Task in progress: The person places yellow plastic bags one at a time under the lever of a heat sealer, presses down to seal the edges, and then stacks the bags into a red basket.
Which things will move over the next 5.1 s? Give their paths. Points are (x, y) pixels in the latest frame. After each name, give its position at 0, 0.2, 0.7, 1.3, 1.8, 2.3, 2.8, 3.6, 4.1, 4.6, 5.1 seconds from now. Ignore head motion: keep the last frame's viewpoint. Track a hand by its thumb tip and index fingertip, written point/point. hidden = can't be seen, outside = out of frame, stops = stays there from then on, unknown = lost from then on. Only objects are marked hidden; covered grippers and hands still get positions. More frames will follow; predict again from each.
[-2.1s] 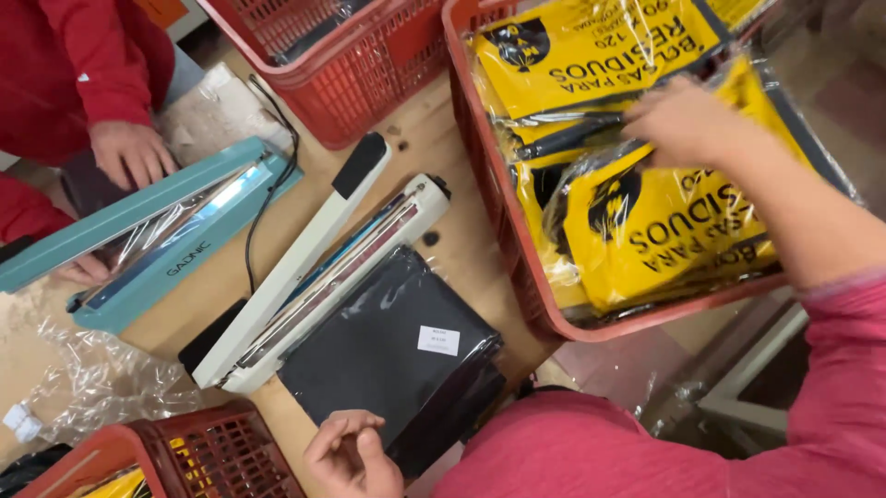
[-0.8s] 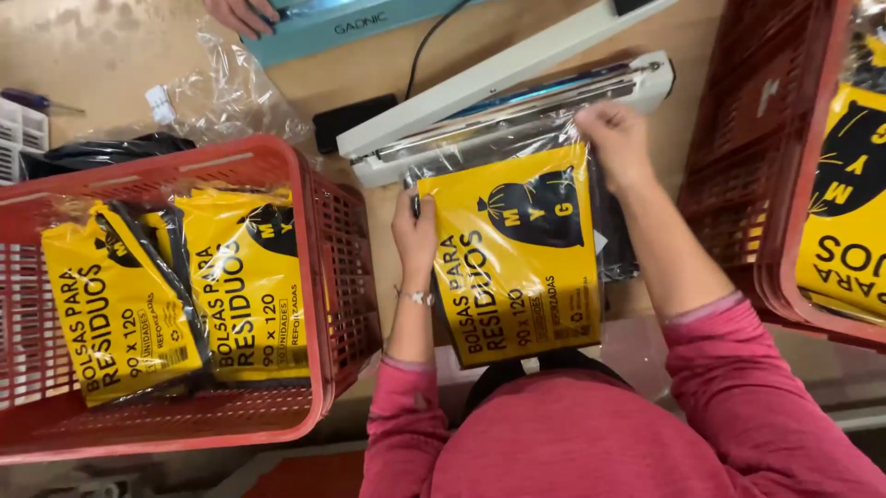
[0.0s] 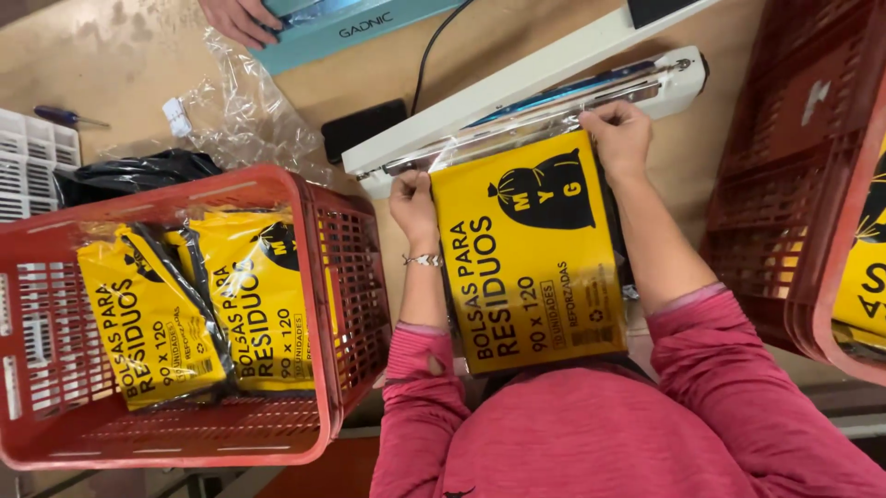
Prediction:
yellow pack of trash bags: (529, 249) (535, 242) (536, 241) (534, 244) (536, 245) (536, 249) (507, 247) (511, 248) (518, 236) (538, 219) (513, 226)
white lever heat sealer: (523, 100) (523, 100) (523, 100) (523, 100) (539, 108) (556, 104) (549, 101) (551, 96) (540, 94) (544, 81) (535, 73)
left hand: (423, 173)/(421, 175) (424, 168)/(421, 166) (423, 161)/(426, 153) (422, 157)/(415, 171) (427, 160)/(420, 169) (477, 180)/(466, 182) (472, 172)/(458, 171) (476, 181)/(463, 174) (479, 206)/(465, 201) (485, 206)/(456, 202) (431, 281)/(425, 267)
right hand: (582, 120)/(591, 118) (596, 99)/(616, 100) (598, 103)/(587, 95) (574, 64)/(564, 60) (522, 76)/(563, 66) (527, 91)/(573, 66) (520, 81)/(560, 58) (516, 87)/(571, 66) (513, 84)/(557, 60) (531, 24)/(536, 15) (563, 206)/(571, 169)

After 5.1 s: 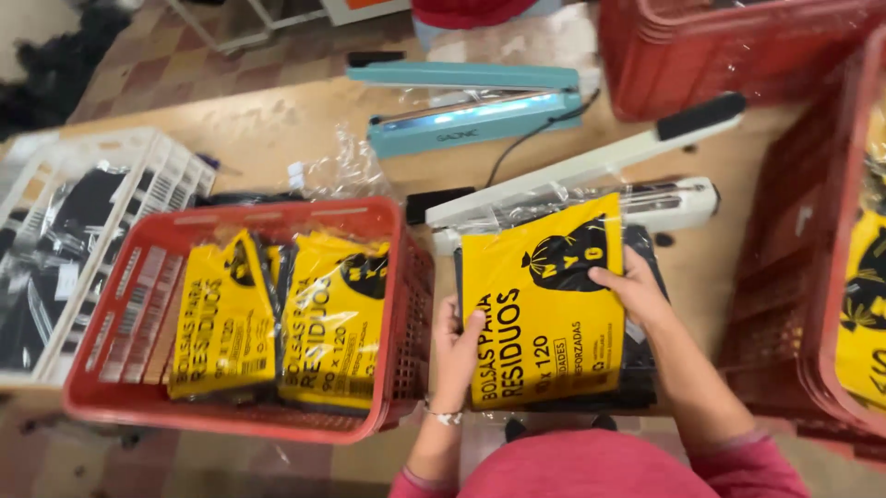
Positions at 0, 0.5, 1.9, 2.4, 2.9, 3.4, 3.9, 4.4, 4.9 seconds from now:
yellow pack of trash bags: (543, 304) (538, 306) (300, 321) stops
yellow pack of trash bags: (864, 304) hidden outside (882, 287) (687, 242) (572, 335) (566, 332) (574, 323) (578, 313)
left hand: (477, 308)/(473, 297) (388, 318)/(388, 314) (564, 324)/(574, 325) (639, 305)/(644, 304) (560, 218)/(546, 193) (494, 251)/(503, 260) (487, 257)/(487, 261) (484, 257)/(482, 256) (487, 242)/(489, 237)
right hand: (590, 276)/(598, 250) (586, 288)/(580, 254) outside unknown

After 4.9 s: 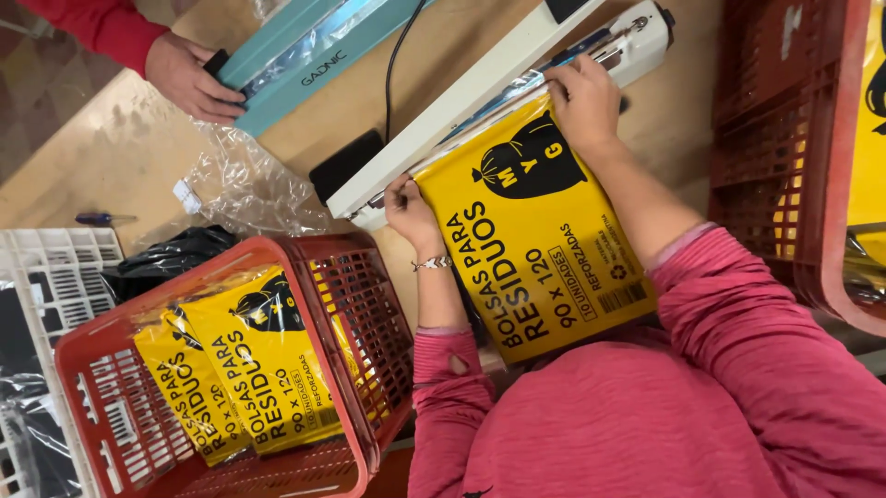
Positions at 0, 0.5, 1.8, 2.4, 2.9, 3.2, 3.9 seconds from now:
yellow pack of trash bags: (533, 228) (525, 238) (520, 245) (454, 236) (445, 233) (448, 234) (456, 236)
white lever heat sealer: (491, 104) (489, 108) (489, 109) (485, 84) (497, 78) (507, 78) (504, 72)
left hand: (408, 184)/(408, 177) (403, 183)/(400, 197) (439, 224)/(431, 216) (429, 207)/(423, 205) (438, 214)/(425, 211) (443, 214)/(433, 211) (454, 211)/(441, 213)
right hand: (557, 83)/(551, 75) (442, 73)/(477, 52) (445, 109)/(492, 75) (433, 84)/(484, 60) (435, 90)/(477, 55) (446, 90)/(483, 52) (438, 85)/(481, 59)

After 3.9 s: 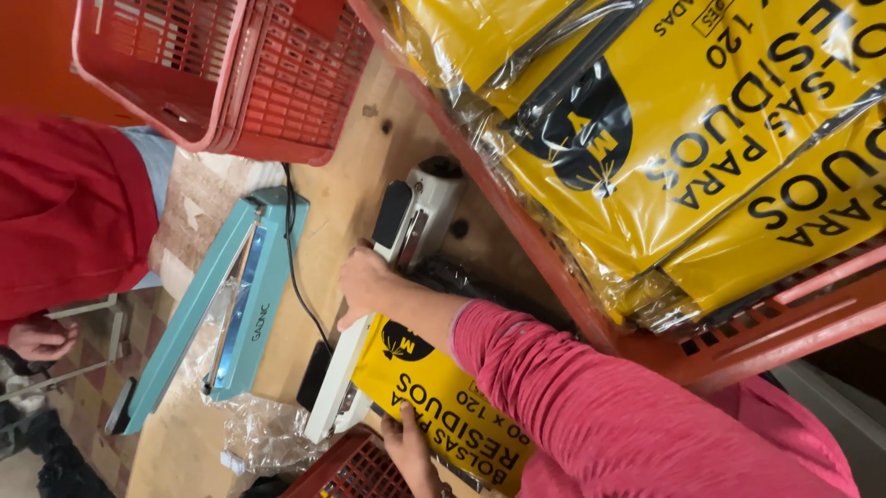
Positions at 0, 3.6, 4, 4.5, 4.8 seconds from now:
yellow pack of trash bags: (440, 401) outside stops
yellow pack of trash bags: (706, 131) (448, 378) (519, 364) (543, 336) (541, 329)
left hand: (405, 404)/(402, 404) outside (375, 468)/(385, 452) (383, 386)/(381, 385) (387, 384)/(385, 389)

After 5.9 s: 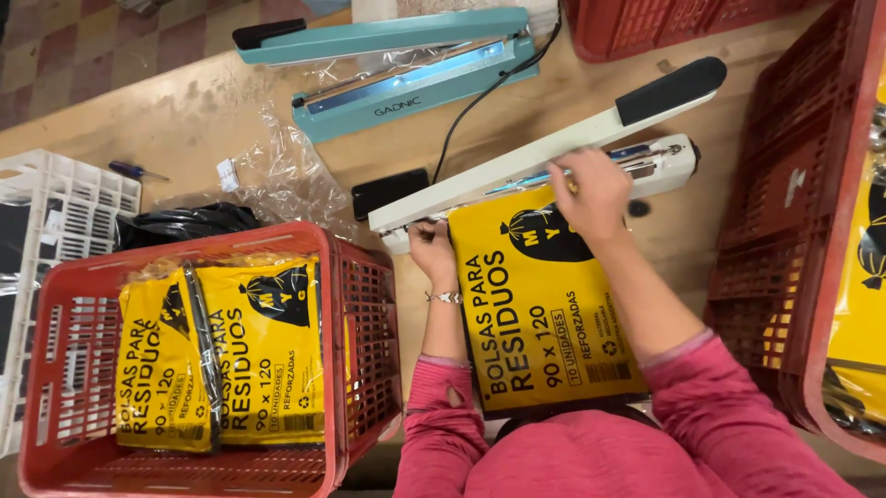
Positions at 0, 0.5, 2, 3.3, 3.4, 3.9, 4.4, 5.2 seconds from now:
yellow pack of trash bags: (547, 297) (549, 297) (524, 234) (537, 254) (535, 259) (528, 272) (541, 301) (493, 370)
white lever heat sealer: (537, 166) (531, 181) (515, 168) (549, 180) (550, 181) (539, 188) (528, 190) (538, 186)
left hand: (440, 219)/(432, 226) (436, 222)/(430, 229) (458, 220)/(459, 226) (472, 240)/(455, 243) (473, 243)/(457, 249) (474, 272)/(454, 283) (474, 277)/(448, 274) (431, 378)/(422, 367)
right hand: (552, 159)/(558, 158) (521, 147)/(552, 152) (536, 155)/(576, 152) (517, 169)/(552, 157) (517, 169)/(552, 157) (506, 173)/(549, 163) (506, 157)/(531, 152) (449, 269)/(501, 268)

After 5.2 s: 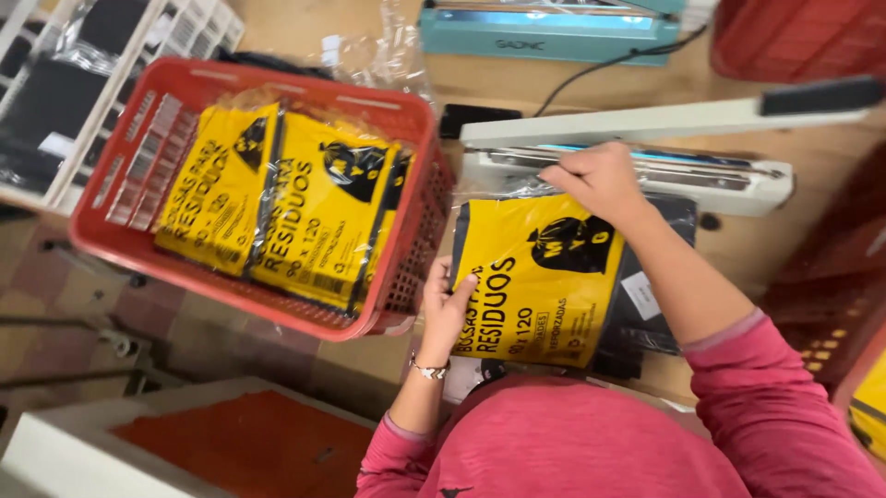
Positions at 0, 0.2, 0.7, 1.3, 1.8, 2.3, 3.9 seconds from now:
yellow pack of trash bags: (537, 279) (532, 282) (502, 283) (497, 281) (575, 279) (573, 282) (597, 271)
left hand: (472, 273)/(467, 261) (468, 293)/(460, 274) (439, 299)/(431, 275) (436, 290)/(430, 273) (505, 259)/(502, 253) (527, 183)/(525, 183) (540, 174)/(545, 172)
right hand: (544, 166)/(589, 184) (565, 150)/(605, 171) (607, 169)/(607, 166) (557, 174)/(564, 178) (645, 148)/(640, 144) (653, 202)/(654, 201) (575, 164)/(579, 167)

